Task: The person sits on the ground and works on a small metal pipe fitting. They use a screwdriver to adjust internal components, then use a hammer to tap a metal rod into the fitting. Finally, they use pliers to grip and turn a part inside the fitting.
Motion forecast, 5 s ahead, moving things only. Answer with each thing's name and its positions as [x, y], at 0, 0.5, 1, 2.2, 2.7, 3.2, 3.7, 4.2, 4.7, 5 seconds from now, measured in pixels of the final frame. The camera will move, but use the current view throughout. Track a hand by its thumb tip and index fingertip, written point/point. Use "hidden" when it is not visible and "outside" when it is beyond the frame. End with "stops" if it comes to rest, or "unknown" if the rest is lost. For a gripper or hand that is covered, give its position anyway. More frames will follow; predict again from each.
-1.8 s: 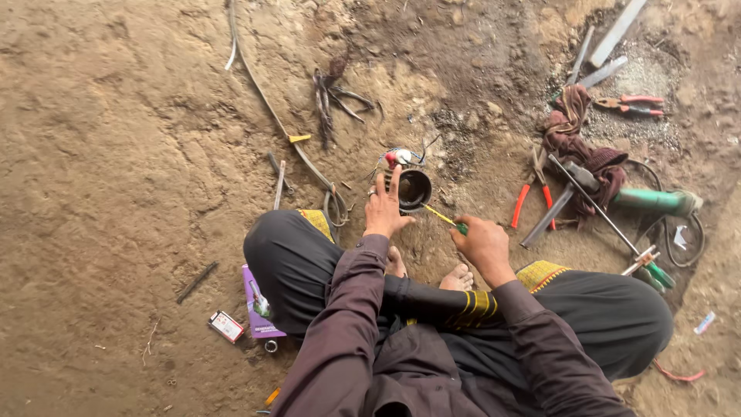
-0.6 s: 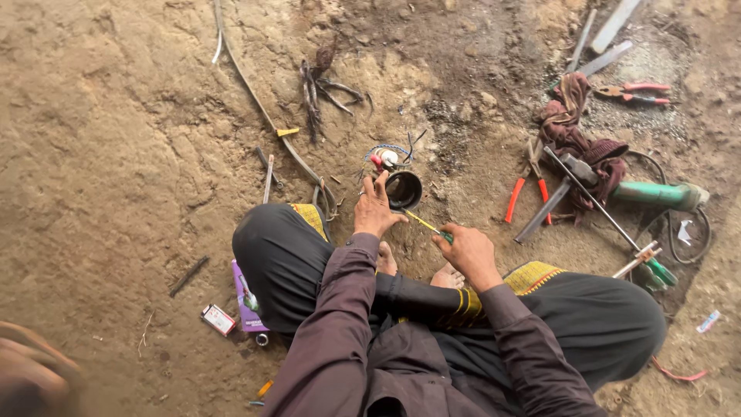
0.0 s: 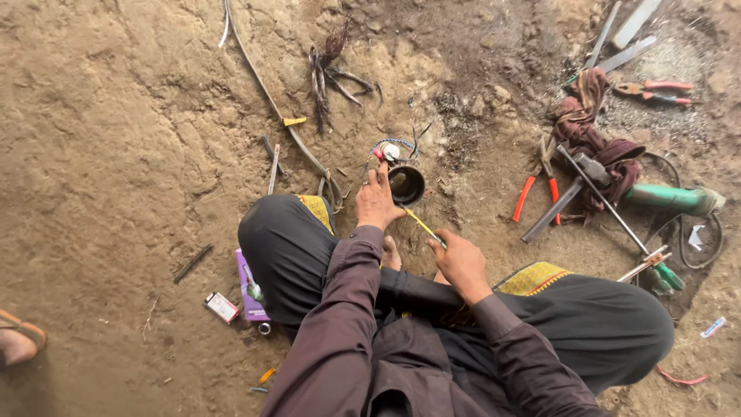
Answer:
round black metal housing with wires: [404, 184] [399, 177] [395, 171] [398, 166] [395, 169] [395, 169] [403, 162] [402, 159] [404, 164] [413, 166]
green-handled screwdriver with yellow shaft: [425, 228] [412, 222] [427, 213] [432, 188] [431, 188] [433, 183] [447, 177] [437, 142] [482, 123] [448, 208]
left hand: [405, 211]/[382, 160] [408, 205]/[374, 155] [411, 206]/[369, 152] [415, 176]/[373, 137] outside/[115, 71] [229, 33]/[173, 3] [433, 189]/[371, 148] [431, 185]/[365, 145] [420, 191]/[371, 148] [413, 194]/[391, 142]
right hand: [430, 242]/[436, 234] [416, 244]/[422, 231] [436, 231]/[438, 217] [436, 205]/[444, 192] [440, 198]/[447, 196] [435, 191]/[454, 194] [453, 180]/[465, 168] [431, 140]/[445, 136] [535, 176]/[506, 179] [482, 225]/[469, 217]

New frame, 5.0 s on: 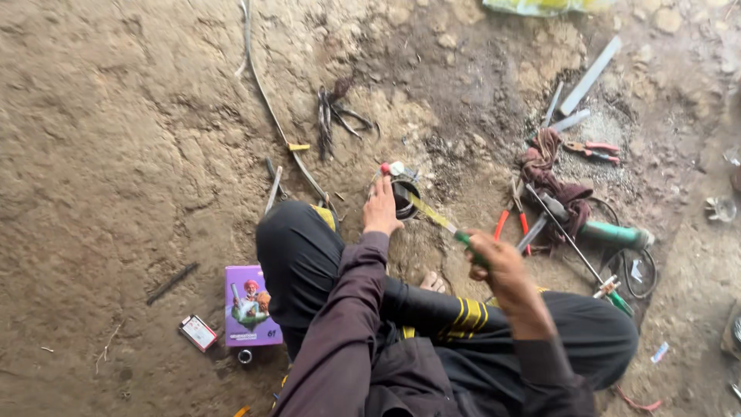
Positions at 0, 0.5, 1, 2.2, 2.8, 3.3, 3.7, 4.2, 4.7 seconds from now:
round black metal housing with wires: [402, 198] [410, 204] [406, 206] [403, 220] [403, 214] [391, 198] stops
green-handled screwdriver with yellow shaft: [446, 225] [485, 101] [445, 249] [431, 250] [421, 240] [438, 243] [434, 241] [437, 239] [439, 238]
left hand: [402, 223]/[385, 174] [397, 226]/[401, 174] [399, 234]/[394, 181] [394, 239]/[392, 193] [399, 238]/[387, 188] [399, 213]/[370, 179] [397, 212]/[368, 180] [393, 212]/[367, 177] [405, 214]/[379, 168]
right hand: [478, 239]/[464, 234] [504, 105]/[480, 97] [463, 269]/[458, 248] [435, 272]/[439, 254] [425, 254]/[431, 247] [449, 262]/[453, 250] [443, 258]/[448, 246] [446, 255]/[450, 246] [451, 255]/[454, 247]

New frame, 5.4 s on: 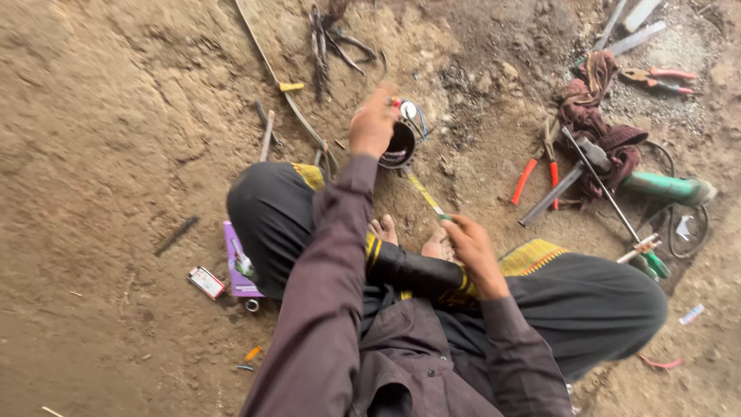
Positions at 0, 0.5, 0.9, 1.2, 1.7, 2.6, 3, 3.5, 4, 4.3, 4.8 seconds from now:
round black metal housing with wires: [395, 144] [410, 152] [427, 165] [427, 163] [413, 162] [432, 162] stops
green-handled screwdriver with yellow shaft: [431, 202] [455, 194] [468, 207] [454, 200] [469, 196] [465, 202] [426, 192] [423, 193] [410, 196] [409, 197] [476, 209]
left hand: [390, 119]/[379, 93] [396, 154]/[391, 126] [414, 146]/[412, 126] [408, 166]/[403, 147] [396, 139]/[385, 128] [425, 136]/[421, 119] [417, 197]/[408, 210] [404, 190]/[393, 210] [394, 188]/[389, 213] [387, 183]/[390, 211] [407, 182]/[375, 181]
right hand: [446, 222]/[442, 218] [465, 222]/[459, 211] [470, 234]/[469, 223] [468, 223]/[470, 213] [471, 217]/[478, 205] [447, 209]/[443, 202] [405, 212]/[404, 214] [399, 212]/[401, 214] [389, 210]/[393, 217] [387, 208]/[395, 219] [455, 221]/[455, 229]

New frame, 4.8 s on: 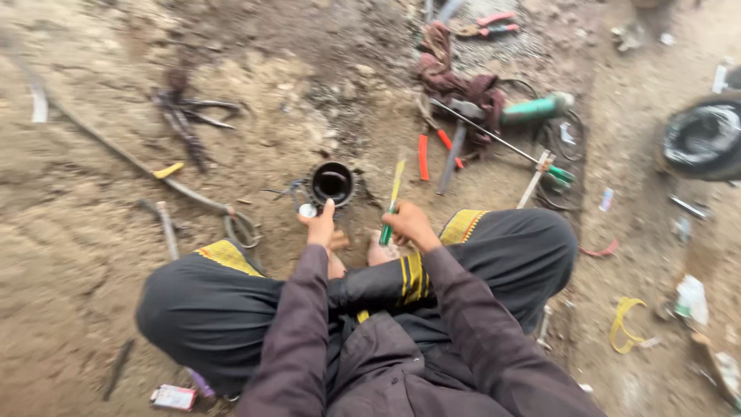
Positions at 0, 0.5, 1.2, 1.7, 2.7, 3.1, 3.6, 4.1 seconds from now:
green-handled screwdriver with yellow shaft: [393, 203] [420, 193] stops
long steel screwdriver with green handle: [500, 141] [502, 145] [511, 91] [337, 135] [304, 198] [309, 195] [302, 186] [290, 215]
pair of thin metal rods: [534, 182] [534, 182] [534, 182] [534, 182] [398, 234] [424, 217] [425, 211] [432, 227]
left hand: [326, 204]/[299, 216] [326, 205]/[294, 201] [376, 185]/[337, 170] [262, 217]/[238, 211] [249, 282]/[244, 278] [259, 306]/[248, 295] [258, 305]/[250, 308] [239, 306]/[233, 301]
right hand: [384, 219]/[388, 226] [483, 145]/[496, 131] [496, 96]/[508, 81] [336, 131]/[326, 130] [377, 229]/[377, 224] [425, 229]/[426, 222] [424, 208]/[426, 201] [409, 201]/[411, 190]

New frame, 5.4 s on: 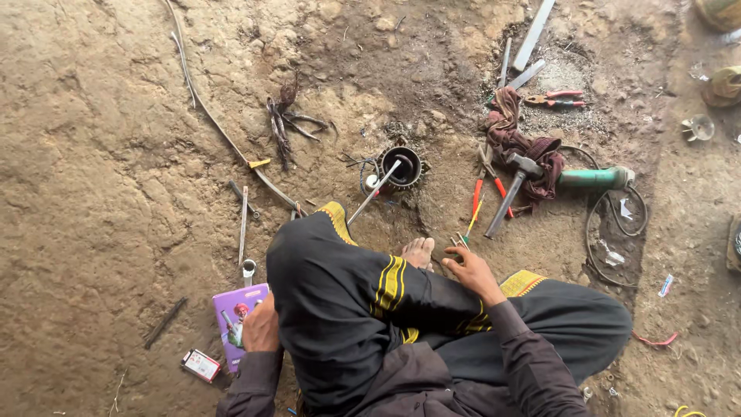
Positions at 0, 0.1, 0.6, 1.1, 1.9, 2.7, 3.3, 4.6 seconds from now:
metal-handled hammer: [511, 195] [511, 195] [511, 195] [514, 194] [505, 200] [434, 188] [436, 182] [465, 169]
left hand: [285, 304]/[282, 293] [285, 299]/[284, 290] [295, 302]/[290, 297] [291, 309]/[285, 305] [285, 294]/[276, 293] [275, 280]/[272, 289] [279, 278]/[274, 289] [280, 275]/[277, 286]
right hand: [444, 261]/[447, 249] [445, 261]/[448, 250] [442, 273]/[445, 261] [475, 226]/[493, 222] [494, 208]/[495, 225] [438, 209]/[441, 214] [445, 205]/[446, 216] [465, 197]/[460, 216]

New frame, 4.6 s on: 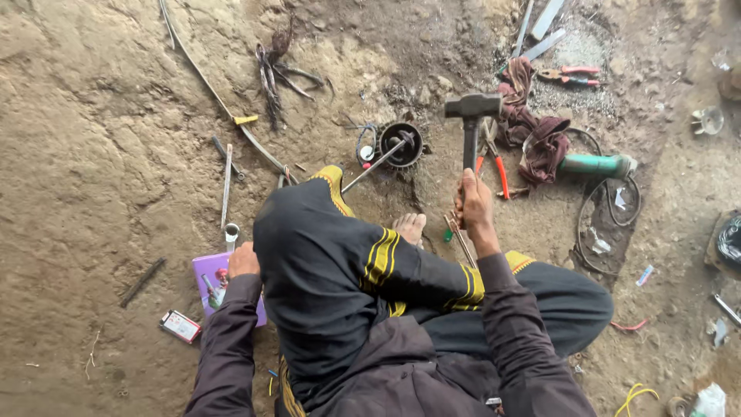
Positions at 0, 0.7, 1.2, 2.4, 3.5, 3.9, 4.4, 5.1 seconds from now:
long steel screwdriver with green handle: [343, 191] [341, 191] [338, 198] [336, 200] [350, 182] [352, 179] [356, 179] [347, 189]
metal-handled hammer: [470, 148] [444, 155] [457, 147] [450, 157] [441, 160] [446, 160] [450, 153] [436, 164]
right hand: [464, 175]/[456, 195] [447, 172]/[442, 190] [454, 171]/[450, 188] [446, 186]/[440, 199] [435, 181]/[434, 191] [439, 181]/[447, 190] [438, 178]/[447, 184] [437, 188]/[449, 181]

